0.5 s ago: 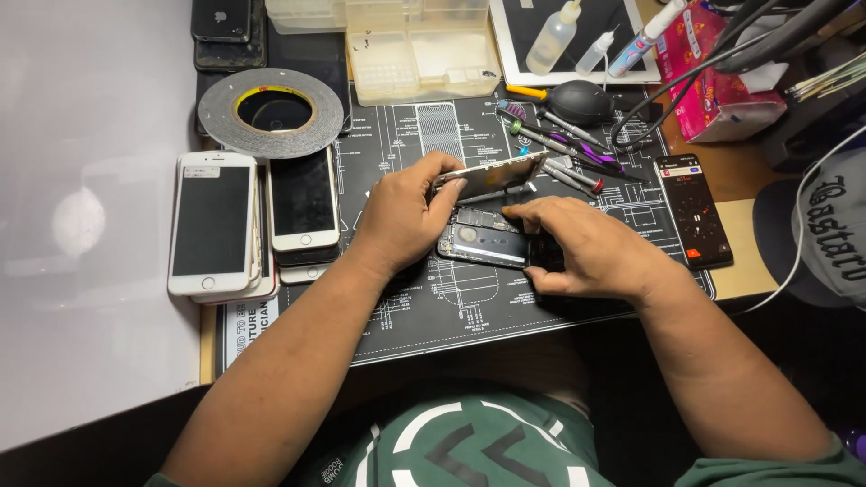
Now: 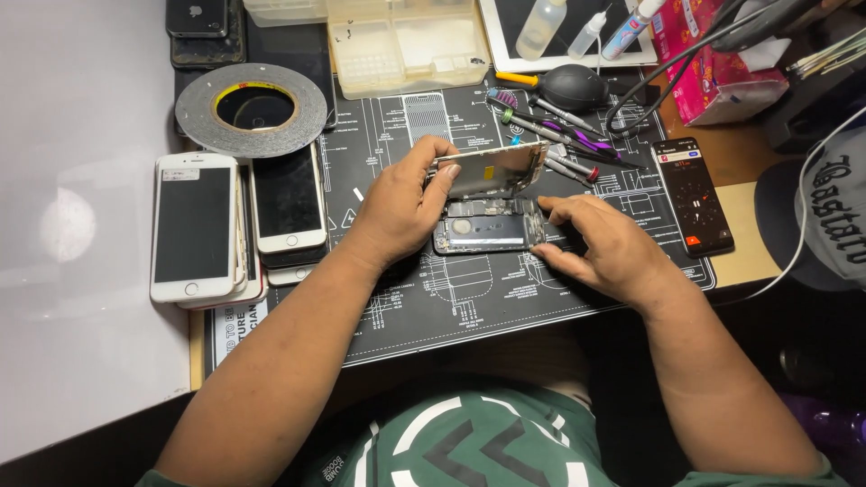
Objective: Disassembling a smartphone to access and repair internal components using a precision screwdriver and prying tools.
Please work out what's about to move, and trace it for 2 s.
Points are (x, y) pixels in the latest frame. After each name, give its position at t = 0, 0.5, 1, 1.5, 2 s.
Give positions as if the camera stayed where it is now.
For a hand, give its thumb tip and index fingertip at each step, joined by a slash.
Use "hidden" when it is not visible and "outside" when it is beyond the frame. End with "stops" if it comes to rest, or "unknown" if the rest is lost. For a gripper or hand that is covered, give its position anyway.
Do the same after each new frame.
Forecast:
right hand: (540, 247)/(553, 224) (536, 227)/(539, 190) (525, 190)/(513, 175) (511, 199)/(506, 184) (514, 214)/(506, 207)

